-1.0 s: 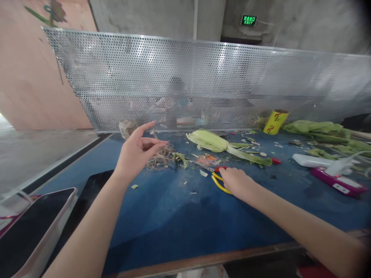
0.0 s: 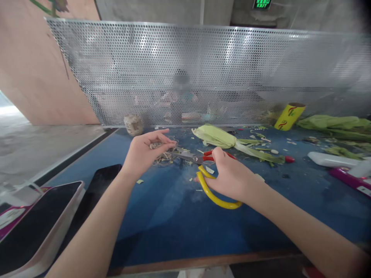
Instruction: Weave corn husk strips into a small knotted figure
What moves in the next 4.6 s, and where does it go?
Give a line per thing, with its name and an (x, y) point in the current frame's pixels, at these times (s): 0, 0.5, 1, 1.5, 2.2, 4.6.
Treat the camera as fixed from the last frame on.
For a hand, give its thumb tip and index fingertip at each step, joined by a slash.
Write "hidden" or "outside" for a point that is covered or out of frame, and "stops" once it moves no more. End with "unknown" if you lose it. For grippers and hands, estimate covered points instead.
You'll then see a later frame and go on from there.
red and yellow scissors: (206, 168) (202, 170) (202, 170) (201, 171) (210, 168) (202, 182)
pale green bundle of corn husks: (215, 136) (215, 136) (215, 136) (215, 136) (215, 136) (221, 128)
tangled jute twine: (165, 155) (165, 154) (165, 154) (166, 153) (166, 154) (148, 150)
left hand: (173, 144)/(172, 148) (176, 147)/(177, 152) (178, 147)/(176, 152) (175, 145)/(174, 150) (165, 146)/(164, 147) (230, 145)/(231, 137)
right hand: (200, 175)/(215, 166) (196, 178)/(211, 168) (193, 178)/(208, 168) (191, 179)/(207, 171) (204, 170)/(216, 167) (252, 139)/(248, 140)

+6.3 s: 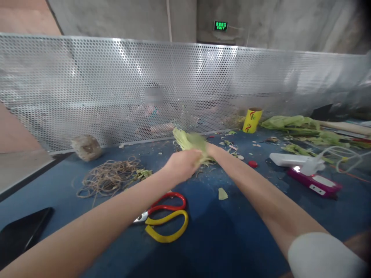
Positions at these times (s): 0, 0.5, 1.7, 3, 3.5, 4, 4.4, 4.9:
red and yellow scissors: (158, 217) (158, 217) (159, 221) (171, 191) (168, 184) (170, 195) stops
long green corn husk leaf: (197, 144) (129, 166) (98, 205) (92, 204) (100, 201) (98, 197) (104, 200) (102, 202)
left hand: (204, 162)/(203, 161) (160, 166)/(163, 177) (113, 182)/(117, 187) (108, 183)/(109, 186) (109, 183)/(116, 177) (106, 182)/(108, 183) (112, 186)/(115, 186) (112, 186)/(115, 188)
right hand: (193, 149)/(192, 146) (161, 177)/(160, 175) (156, 221)/(154, 212) (156, 212)/(165, 202) (149, 197)/(158, 197) (145, 215)/(163, 211) (151, 212)/(169, 209) (149, 214)/(168, 213)

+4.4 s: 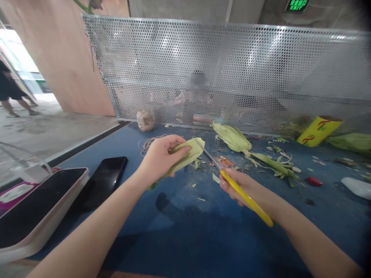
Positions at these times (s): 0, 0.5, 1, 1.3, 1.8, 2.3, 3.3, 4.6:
red and yellow scissors: (227, 177) (228, 176) (229, 177) (229, 177) (228, 178) (230, 180) (224, 171) (272, 132)
long green corn husk leaf: (183, 158) (181, 159) (182, 160) (184, 162) (183, 161) (183, 162) (176, 161) (181, 177)
left hand: (192, 149)/(189, 151) (193, 149)/(189, 152) (193, 151)/(189, 154) (196, 155)/(191, 157) (194, 152)/(190, 157) (196, 154)/(190, 159) (188, 144)/(185, 148) (191, 150)/(188, 155)
right hand: (213, 182)/(224, 186) (214, 183)/(227, 189) (217, 180)/(226, 189) (219, 181)/(225, 189) (217, 182)/(224, 188) (221, 182)/(224, 193) (213, 174)/(220, 175) (244, 137)/(251, 140)

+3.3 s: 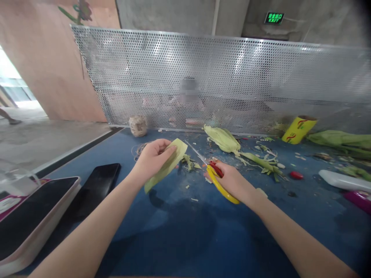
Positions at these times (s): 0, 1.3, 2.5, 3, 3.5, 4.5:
red and yellow scissors: (213, 171) (253, 134) (220, 172) (218, 188) (231, 195) (231, 195)
long green corn husk leaf: (168, 164) (174, 180) (177, 181) (192, 186) (213, 217) (210, 214)
left hand: (179, 148)/(176, 152) (182, 153)/(179, 158) (167, 144)/(165, 148) (186, 151)/(180, 154) (209, 173)/(202, 177) (207, 177)/(206, 184)
right hand: (204, 175)/(211, 176) (231, 139)/(237, 141) (219, 179)/(219, 175) (217, 183)/(213, 174) (203, 170)/(206, 173) (208, 173)/(209, 181)

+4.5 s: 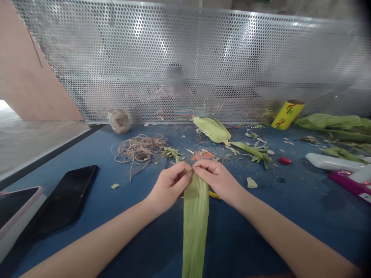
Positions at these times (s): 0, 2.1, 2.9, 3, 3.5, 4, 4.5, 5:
long green corn husk leaf: (195, 216) (173, 169) (185, 201) (175, 210) (174, 184) (168, 202) (172, 184) (162, 174)
left hand: (191, 174)/(191, 182) (165, 148)/(162, 153) (190, 154)/(193, 168) (184, 148)/(190, 159) (176, 152)/(187, 154) (172, 154)/(179, 155) (172, 154)/(176, 143) (160, 148)/(165, 138)
right hand: (193, 170)/(194, 178) (229, 129)/(226, 132) (191, 151)/(196, 166) (188, 144)/(193, 162) (182, 155)/(177, 166) (181, 150)/(183, 170) (180, 147)/(178, 161) (166, 162)/(173, 158)

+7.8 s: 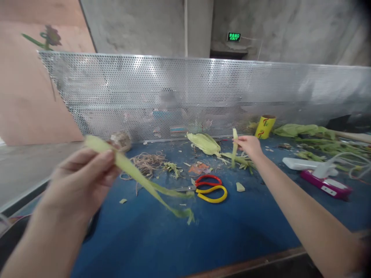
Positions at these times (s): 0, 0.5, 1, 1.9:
long green corn husk leaf: hidden (190, 186) (191, 187) (167, 185)
right hand: (231, 137)/(230, 137) (180, 174)/(186, 171) (175, 170)/(183, 164) (238, 153)/(239, 152)

